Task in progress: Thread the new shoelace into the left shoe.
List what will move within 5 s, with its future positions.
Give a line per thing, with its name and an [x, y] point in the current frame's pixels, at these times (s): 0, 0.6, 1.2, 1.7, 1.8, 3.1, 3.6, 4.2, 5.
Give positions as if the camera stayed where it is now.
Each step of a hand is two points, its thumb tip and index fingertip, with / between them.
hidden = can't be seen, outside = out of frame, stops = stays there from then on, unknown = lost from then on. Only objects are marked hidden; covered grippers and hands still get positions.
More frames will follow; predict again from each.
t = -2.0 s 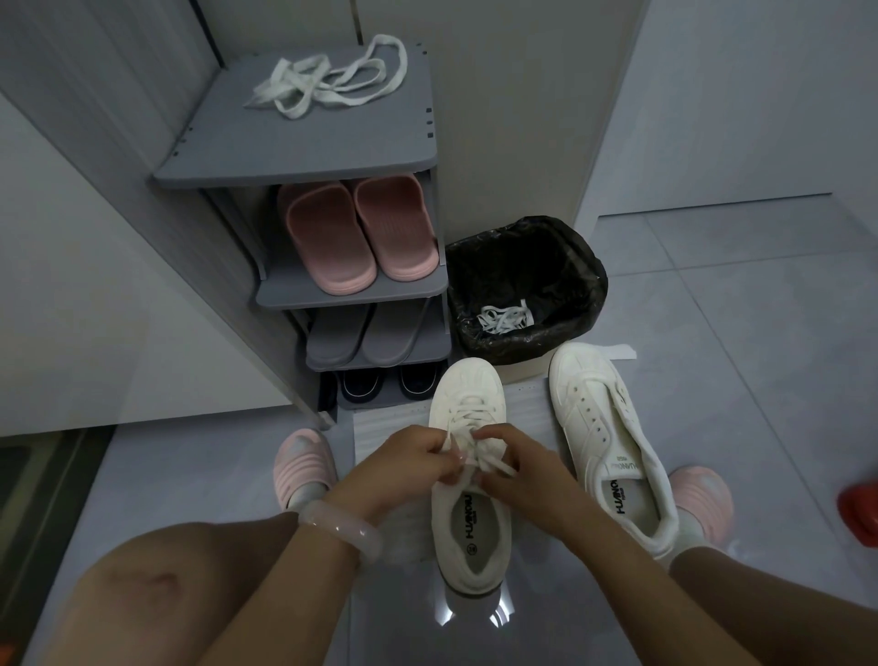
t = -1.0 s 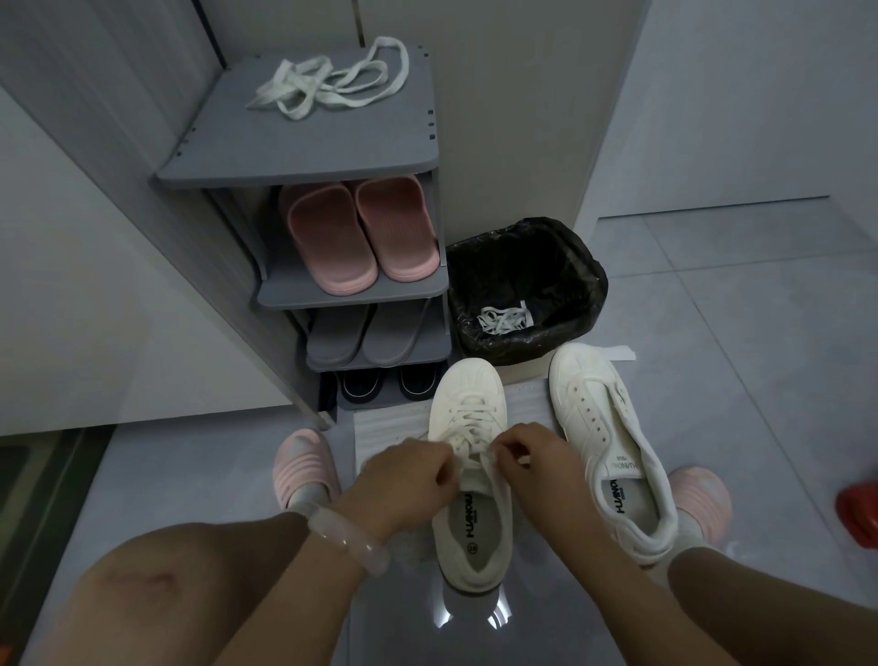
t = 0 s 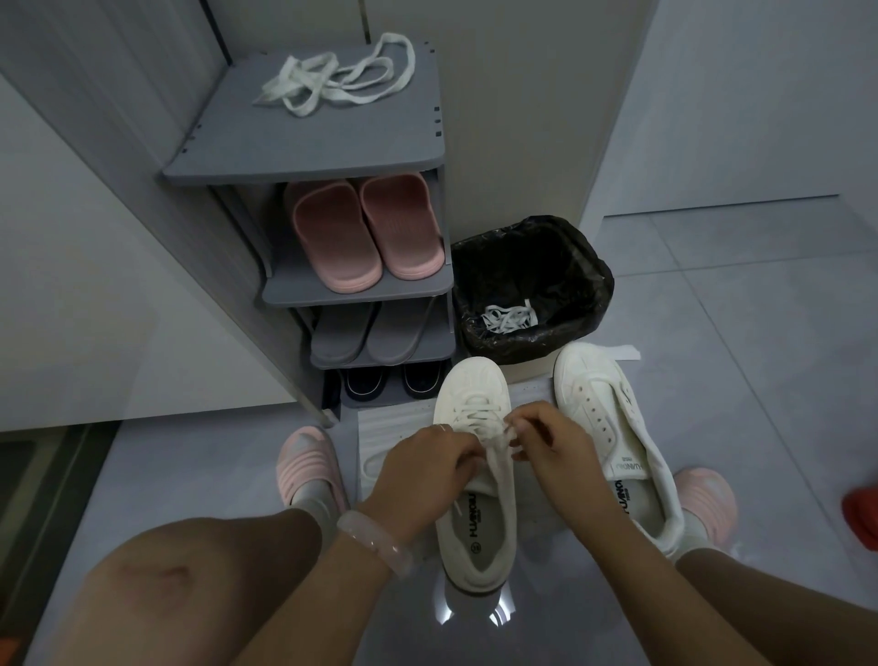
left hand: [481, 448]/[492, 439] [485, 456]/[483, 462] [488, 454]/[481, 465] [484, 452]/[482, 459] [480, 446]/[481, 455] [466, 441]/[447, 453] [475, 451]/[461, 449] [480, 461]/[485, 459] [486, 452]/[480, 461]
right hand: [515, 419]/[507, 423] [502, 449]/[493, 451] [510, 452]/[516, 461] [487, 459]/[482, 446] [473, 471]/[478, 442] [487, 446]/[498, 459] [503, 424]/[505, 442] [495, 447]/[495, 457] [502, 454]/[501, 468]

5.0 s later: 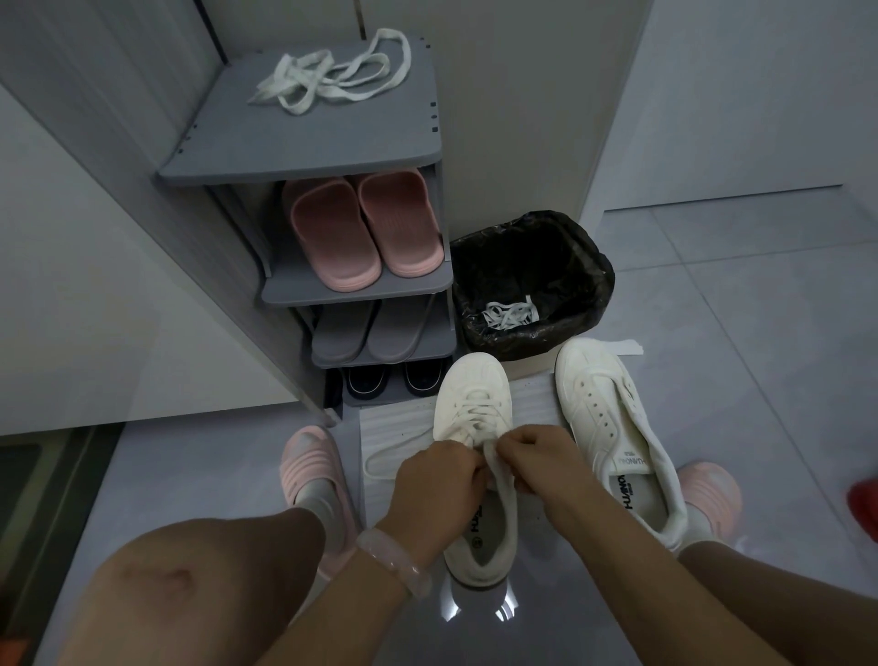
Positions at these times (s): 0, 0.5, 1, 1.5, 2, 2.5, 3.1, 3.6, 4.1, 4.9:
left hand: [487, 449]/[482, 458] [486, 449]/[482, 451] [476, 464]/[475, 466] [478, 474]/[479, 476] [467, 450]/[487, 449] [485, 457]/[479, 460] [475, 475]/[458, 494] [494, 376]/[518, 354] [440, 429]/[445, 421] [439, 444]/[434, 464]
right hand: [504, 451]/[502, 465] [499, 454]/[495, 451] [479, 474]/[493, 428] [490, 446]/[496, 457] [490, 446]/[493, 453] [490, 442]/[501, 447] [476, 471]/[494, 429] [485, 393]/[472, 424] [615, 385]/[644, 342] [548, 358]/[528, 350]

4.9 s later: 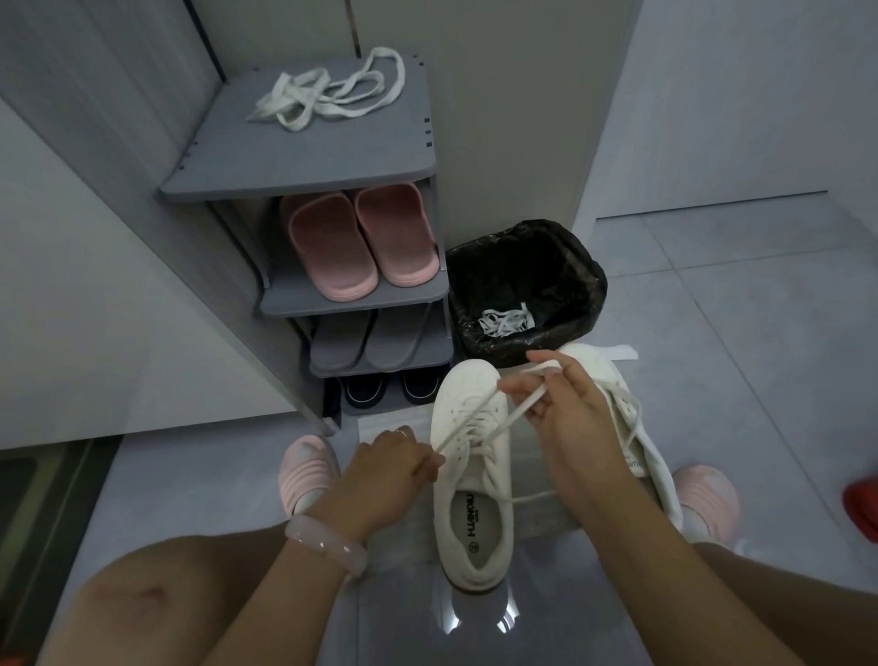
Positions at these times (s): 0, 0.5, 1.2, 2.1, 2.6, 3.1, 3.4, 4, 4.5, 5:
white shoelace: [480, 428] [475, 429] [483, 436] [477, 435] [487, 437] [480, 449] [477, 443] [476, 445] [478, 441] [475, 436]
left hand: [438, 450]/[433, 470] [448, 443]/[449, 453] [452, 452]/[458, 459] [467, 466]/[456, 437] [460, 466]/[459, 439] [447, 440]/[453, 451] [445, 438]/[445, 436] [457, 469]/[444, 447] [469, 445]/[464, 448] [455, 433]/[457, 443]
right hand: [543, 364]/[523, 357] [514, 414]/[506, 396] [469, 473]/[467, 481] [466, 449]/[460, 453] [710, 307]/[711, 308] [533, 504]/[568, 523] [489, 443]/[503, 430] [500, 484]/[526, 488] [487, 441]/[495, 437] [500, 508]/[502, 477]

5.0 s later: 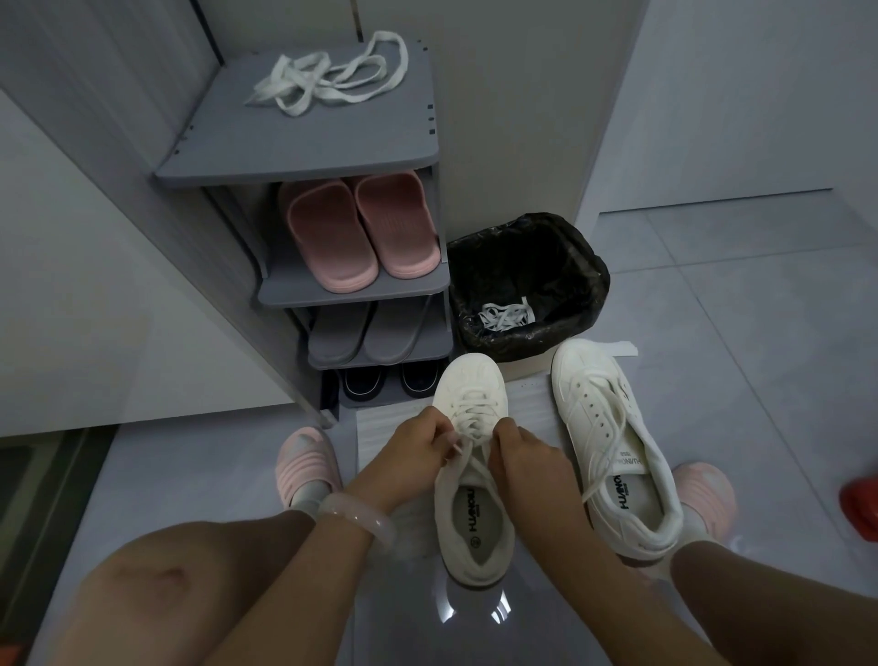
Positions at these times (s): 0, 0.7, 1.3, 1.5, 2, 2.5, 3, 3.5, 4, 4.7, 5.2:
left hand: [454, 428]/[456, 437] [458, 431]/[461, 430] [464, 415]/[461, 413] [445, 408]/[453, 416] [462, 409]/[463, 406] [449, 411]/[455, 415] [460, 401]/[456, 403] [456, 407]/[459, 404] [455, 398]/[453, 397] [465, 439]/[452, 420] [439, 455]/[428, 445]
right hand: [498, 503]/[501, 473] [488, 431]/[491, 436] [494, 420]/[495, 427] [502, 415]/[499, 423] [489, 416]/[488, 419] [497, 411]/[494, 415] [488, 405]/[491, 408] [491, 405]/[495, 405] [495, 399]/[496, 403] [469, 441]/[490, 424] [504, 463]/[529, 457]

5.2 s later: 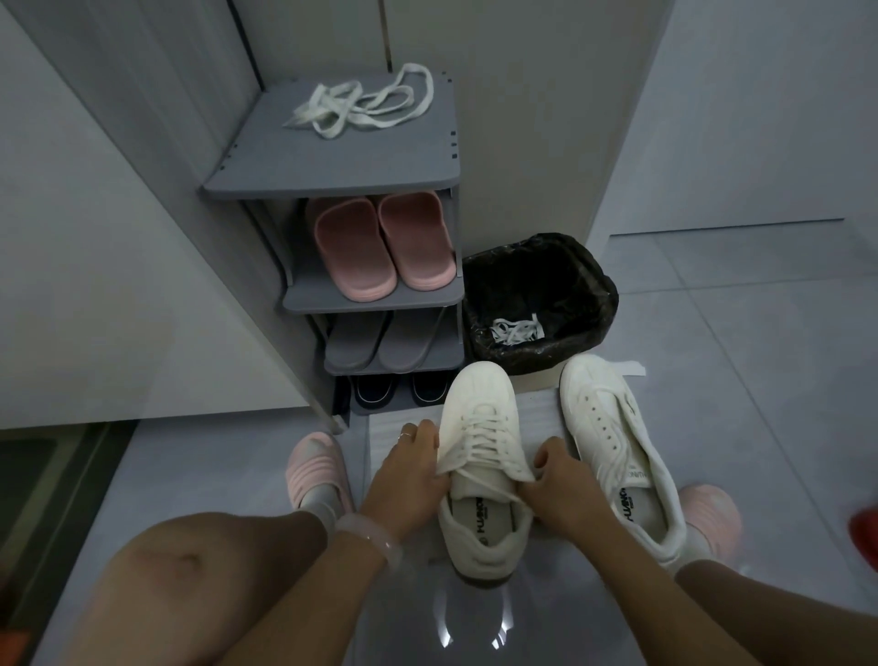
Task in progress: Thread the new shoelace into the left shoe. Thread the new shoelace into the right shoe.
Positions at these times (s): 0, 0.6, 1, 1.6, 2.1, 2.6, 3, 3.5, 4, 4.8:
white sneaker (left foot): [483, 472] [481, 473] [479, 475] [483, 474] [405, 460] stops
white sneaker (right foot): [619, 460] [619, 460] [619, 460] [619, 460] [605, 459] [548, 455] stops
white shoelace: [483, 442] [488, 451] [469, 466] [411, 433] stops
white shoelace: [361, 104] [361, 104] [361, 104] [361, 104] [361, 104] [361, 104] [361, 104] [347, 111] [457, 346] [474, 343]
left hand: [449, 460]/[438, 449] [472, 469]/[450, 459] [470, 477]/[445, 471] [462, 487]/[446, 474] [373, 468]/[371, 460] [377, 438]/[370, 396] [416, 322]/[438, 283] [331, 250]/[356, 235] [438, 286]/[473, 301] [461, 308]/[496, 312]
right hand: [511, 471]/[535, 466] [541, 436]/[552, 468] [494, 475]/[476, 481] [660, 468]/[671, 415] [627, 491]/[634, 462] [563, 470]/[582, 427] [404, 187]/[382, 169] [343, 128]/[348, 123] [501, 415]/[492, 423] [476, 399]/[503, 419]

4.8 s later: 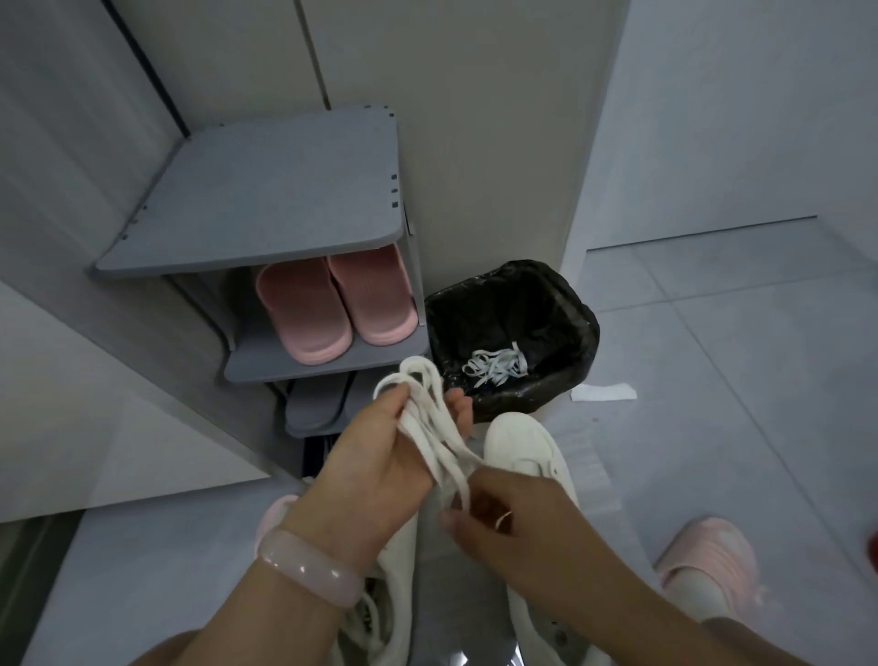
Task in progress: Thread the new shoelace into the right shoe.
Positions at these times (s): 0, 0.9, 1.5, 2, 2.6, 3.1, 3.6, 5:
white shoelace: [432, 426] hidden hidden hidden [516, 464] [504, 439] [512, 404] [528, 464]

